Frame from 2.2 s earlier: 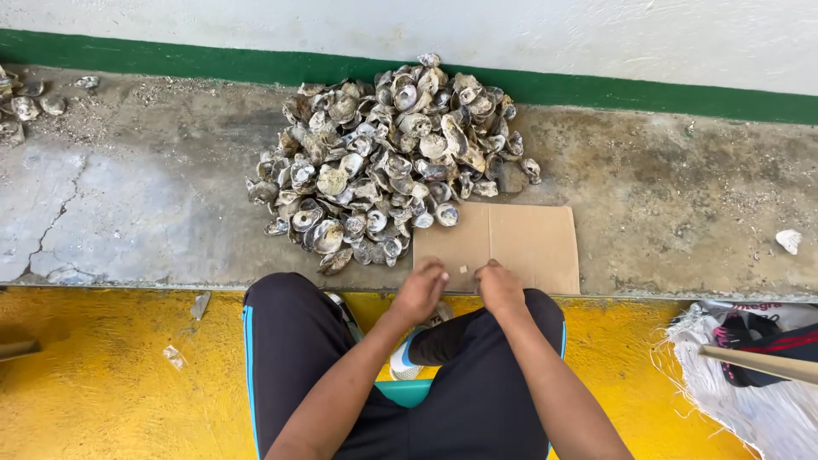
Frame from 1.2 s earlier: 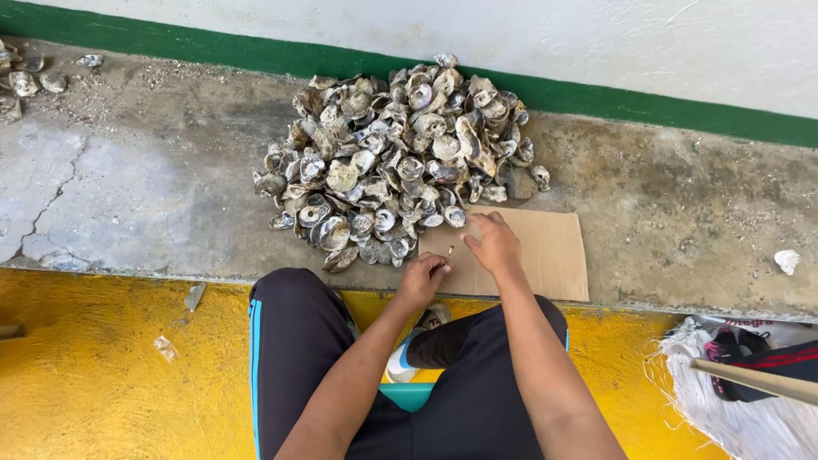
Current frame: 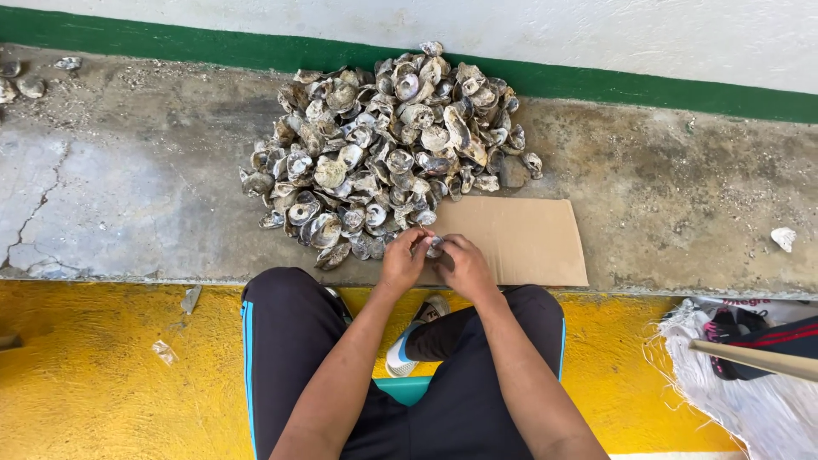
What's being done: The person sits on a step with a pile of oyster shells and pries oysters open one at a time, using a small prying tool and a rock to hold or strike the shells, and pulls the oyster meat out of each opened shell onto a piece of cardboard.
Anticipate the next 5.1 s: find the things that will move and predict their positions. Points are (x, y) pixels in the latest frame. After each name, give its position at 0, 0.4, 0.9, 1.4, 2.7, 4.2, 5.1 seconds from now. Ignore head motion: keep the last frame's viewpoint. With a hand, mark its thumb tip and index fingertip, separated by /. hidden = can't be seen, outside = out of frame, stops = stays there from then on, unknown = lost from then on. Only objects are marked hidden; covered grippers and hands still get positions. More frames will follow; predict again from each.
thin metal prying nail: (426, 234) (432, 240) hidden hidden (439, 235) (438, 243) (446, 243)
left hand: (430, 239)/(430, 234) (434, 248)/(433, 243) (429, 256)/(438, 250) (438, 241)/(435, 243) (435, 245)/(430, 240) (435, 250)/(435, 246) (439, 266)/(432, 249)
right hand: (438, 266)/(438, 247) (445, 265)/(446, 245) (461, 274)/(468, 246) (494, 281)/(482, 256) (548, 283)/(584, 244) (516, 237)/(564, 198) (510, 172)/(523, 154)

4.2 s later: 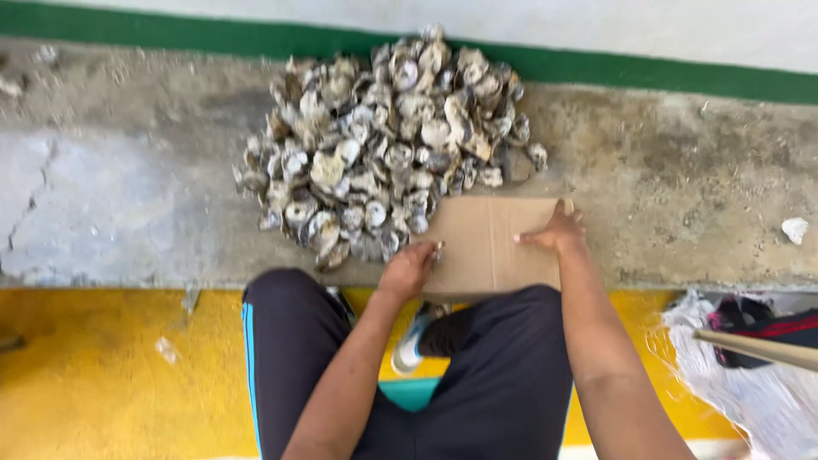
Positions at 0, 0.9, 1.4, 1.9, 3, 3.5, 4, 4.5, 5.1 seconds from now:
gray rock: (516, 166) (521, 161) (562, 166) (552, 242) (497, 236) (467, 245) stops
left hand: (435, 254)/(434, 249) (438, 271)/(432, 254) (422, 244)/(417, 247) (415, 228)/(420, 231) (437, 257)/(426, 248) (443, 258)/(425, 254) (452, 268)/(422, 260) stops
right hand: (518, 237)/(570, 196) (514, 171)/(528, 151) (588, 174)/(573, 166) (580, 226)/(550, 226) (488, 230)/(502, 230) (453, 250)/(452, 245) (457, 256)/(452, 254) stops

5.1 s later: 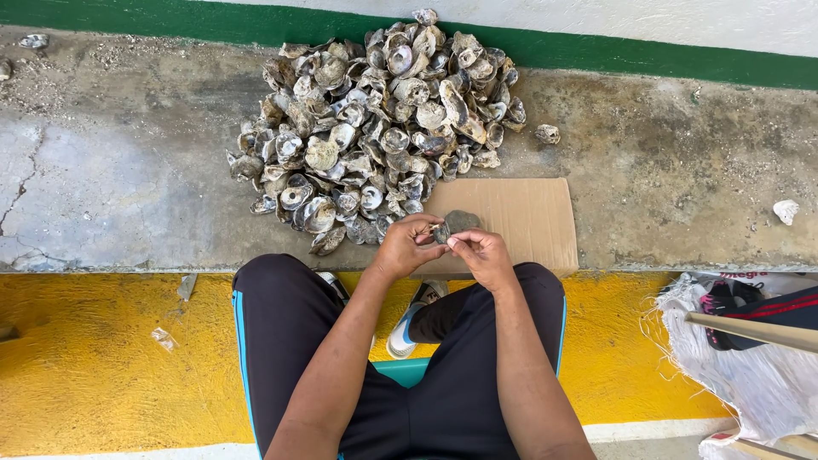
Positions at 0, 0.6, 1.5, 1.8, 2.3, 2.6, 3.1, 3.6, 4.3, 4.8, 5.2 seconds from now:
gray rock: (461, 227) (461, 227) (461, 227) (460, 225) (502, 221) (497, 234) (495, 233) (494, 231) (492, 231) (478, 216) (444, 219)
thin metal prying nail: (433, 227) (437, 223) hidden hidden hidden (442, 222) (438, 218) (433, 206) (431, 216) (439, 223) hidden
small pale oyster shell half: hidden hidden (482, 185) (482, 178) (481, 166) stops
left hand: (446, 248)/(417, 244) (443, 241)/(428, 239) (421, 229)/(417, 234) (419, 235)/(414, 233) (411, 212)/(416, 221) (440, 248)/(427, 245) (440, 238)/(425, 238) (431, 218)/(435, 217) (432, 218)/(430, 217) (437, 228)/(440, 221) (436, 237)/(437, 231)
right hand: (452, 243)/(448, 239) (449, 240)/(448, 238) (489, 197)/(496, 192) (452, 249)/(463, 209) (504, 217)/(495, 212) (503, 225)/(487, 224) (500, 225)/(486, 222) (514, 220)/(487, 218) (511, 221)/(485, 219) (487, 212)/(475, 202) (434, 232)/(445, 199)

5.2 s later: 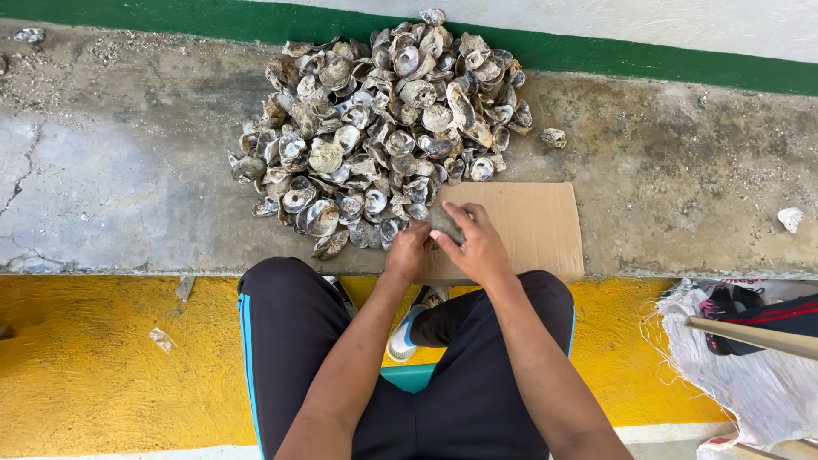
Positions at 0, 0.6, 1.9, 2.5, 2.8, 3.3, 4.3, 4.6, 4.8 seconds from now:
gray rock: (449, 222) (461, 221) (488, 213) (451, 223) (475, 212) (491, 214) stops
right hand: (435, 234)/(448, 200) (443, 233)/(459, 200) (478, 216)/(491, 191) (437, 233)/(448, 201) (451, 224)/(469, 189) (462, 223)/(486, 190) (479, 213)/(489, 188) (487, 217)/(508, 189) (497, 212)/(513, 192)

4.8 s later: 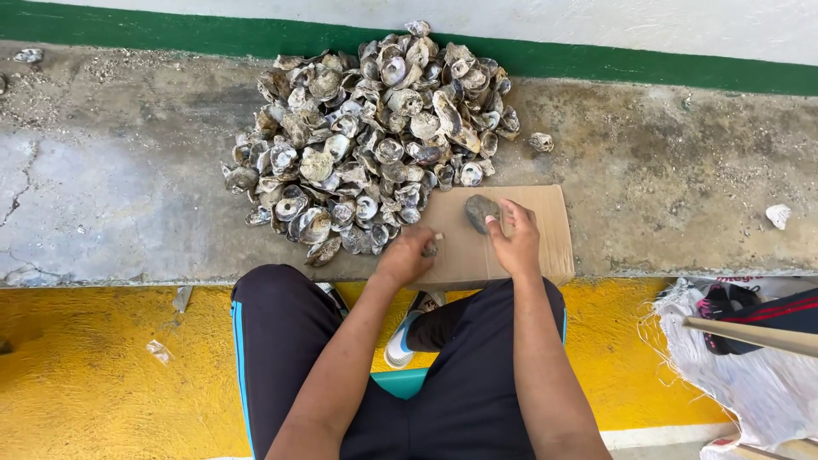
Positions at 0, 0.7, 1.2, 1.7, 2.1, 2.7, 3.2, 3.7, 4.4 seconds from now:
thin metal prying nail: (436, 238) (423, 228) (411, 222) hidden hidden hidden (426, 227) (451, 251) (462, 244)
small dark oyster shell: (429, 248) (427, 237) (426, 221) (452, 228) (360, 239) (232, 176) (59, 90) stops
left hand: (428, 258)/(429, 247) (421, 246)/(419, 245) (414, 222)/(402, 229) (426, 235)/(422, 248) (428, 248)/(431, 237) (429, 256)/(429, 257) (436, 239)/(434, 245) (449, 260)/(449, 251) (359, 203)/(356, 197)
right hand: (488, 219)/(503, 199) (490, 216)/(494, 207) (492, 211)/(494, 206) (458, 209)/(453, 208) (368, 239)/(354, 219) (401, 249)/(387, 239) (466, 244)/(460, 237) (454, 249)/(452, 244) (471, 238)/(469, 235)

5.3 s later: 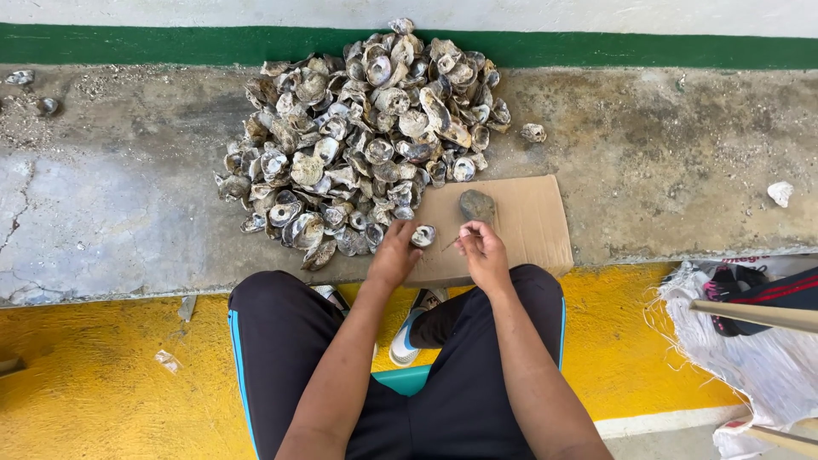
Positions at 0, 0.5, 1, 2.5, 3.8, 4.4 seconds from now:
gray rock: (477, 207) (477, 207) (477, 207) (477, 207) (425, 245) (447, 229)
thin metal prying nail: (454, 241) (426, 234) (424, 234) (422, 237) hidden hidden
left hand: (420, 255)/(418, 224) (427, 256)/(415, 228) (428, 255)/(416, 228) (422, 246)/(421, 243) stops
right hand: (464, 232)/(461, 231) (427, 232)/(427, 225) (426, 234)/(426, 228) (422, 241)/(422, 233) (415, 263)/(415, 231) (428, 251)/(439, 217)

